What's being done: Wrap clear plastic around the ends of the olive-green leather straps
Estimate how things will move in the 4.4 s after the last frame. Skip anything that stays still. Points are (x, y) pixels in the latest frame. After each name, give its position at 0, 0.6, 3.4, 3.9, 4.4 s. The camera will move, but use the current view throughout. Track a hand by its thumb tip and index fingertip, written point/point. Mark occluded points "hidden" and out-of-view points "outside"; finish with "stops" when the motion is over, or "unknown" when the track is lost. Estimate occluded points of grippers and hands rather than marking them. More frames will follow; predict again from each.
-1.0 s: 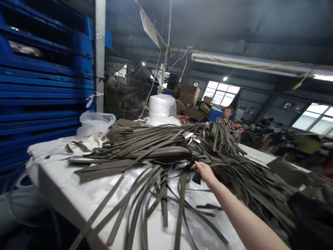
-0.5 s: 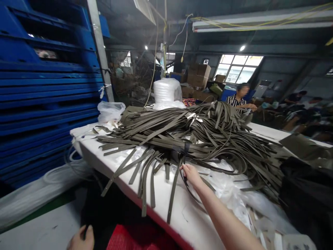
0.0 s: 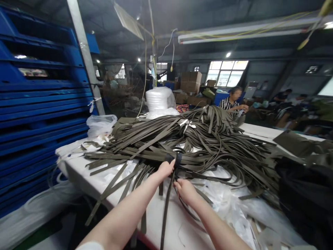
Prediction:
black fabric tie strip: (176, 162) (170, 178) hidden hidden hidden
large bundle of olive-green straps: (169, 159) (164, 159) (162, 172) stops
left hand: (174, 160)/(173, 172) (175, 176)/(175, 185) unknown
right hand: (175, 183)/(175, 190) (178, 163)/(175, 156) (160, 249)/(158, 245) (196, 241)/(193, 231) (192, 249)/outside

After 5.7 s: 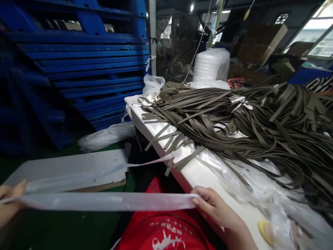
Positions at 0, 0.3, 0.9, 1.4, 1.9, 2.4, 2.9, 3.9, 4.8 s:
long clear plastic sleeve: (109, 201) (150, 185) (177, 189) (182, 210) (186, 197) (187, 196) (210, 218) (217, 210) (214, 209)
right hand: (193, 196)/(193, 203) (184, 192)/(187, 200) (214, 203)/(221, 193) (215, 203)/(220, 191) (215, 204)/(220, 191) (194, 194)/(189, 192) (214, 218)/(207, 216) (260, 227)/(263, 225) (221, 215)/(215, 215)

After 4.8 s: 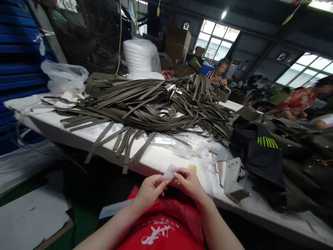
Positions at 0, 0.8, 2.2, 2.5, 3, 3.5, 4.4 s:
long clear plastic sleeve: (170, 173) (165, 177) (160, 178) (156, 177) (138, 191) (159, 165) (164, 162)
right hand: (174, 173)/(172, 176) (170, 169)/(172, 174) (169, 172)/(170, 174) (164, 173)/(165, 175) (165, 169)/(166, 172) (163, 165)/(164, 167) (163, 166)/(164, 168)

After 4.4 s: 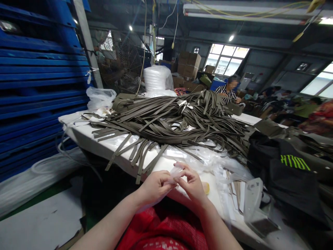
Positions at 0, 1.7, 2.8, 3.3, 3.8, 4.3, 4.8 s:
long clear plastic sleeve: (176, 174) (150, 184) (143, 200) (148, 194) (152, 188) (143, 188) (144, 199)
pair of olive-green leather straps: hidden (176, 144) (181, 178) (189, 160) (180, 165) (180, 167) (182, 162)
left hand: (175, 184)/(173, 191) (153, 191)/(152, 201) (152, 190)/(147, 209) unknown
right hand: (175, 178)/(176, 180) (176, 140)/(175, 142) (183, 159)/(177, 157) (189, 146)/(188, 145) (172, 161)/(164, 166) (174, 165)/(167, 167) (185, 155)/(178, 157)

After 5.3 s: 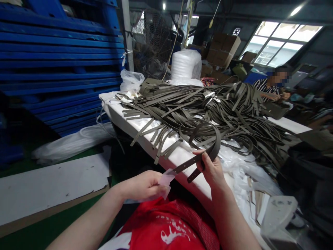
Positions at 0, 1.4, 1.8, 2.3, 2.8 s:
long clear plastic sleeve: (166, 181) (167, 180) (169, 182) (166, 189) (158, 197)
pair of olive-green leather straps: (202, 157) (217, 161) (214, 159) (201, 163) (185, 167)
left hand: (171, 188)/(164, 198) (169, 187)/(160, 189) (171, 190)/(162, 195) (176, 181)/(164, 189) (176, 176)/(165, 185)
right hand: (203, 153)/(193, 154) (251, 134)/(232, 138) (247, 131)/(231, 136) (221, 137)/(204, 141) (183, 155)/(180, 149)

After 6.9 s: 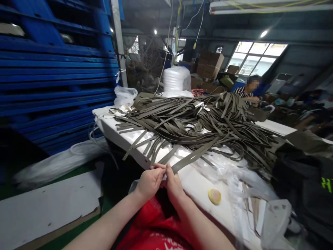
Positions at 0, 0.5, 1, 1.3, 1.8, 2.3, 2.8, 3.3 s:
long clear plastic sleeve: (163, 178) (165, 178) (169, 176) (173, 173) (168, 175) (181, 167) (169, 173) (170, 173)
pair of olive-green leather straps: (180, 165) (179, 166) (184, 166) (188, 164) (207, 149) (210, 147) (216, 147) (209, 150)
left hand: (163, 171)/(161, 182) (164, 172)/(162, 184) (169, 170)/(167, 181) (173, 166)/(170, 177) (183, 146)/(179, 160) (186, 157)/(183, 170) (182, 135)/(185, 133) (183, 160)/(187, 160)
right hand: (171, 160)/(160, 164) (173, 162)/(161, 165) (175, 162)/(164, 162) (197, 148)/(183, 147) (203, 140)/(186, 140) (204, 138)/(191, 146) (219, 133)/(199, 138) (214, 135)/(195, 142)

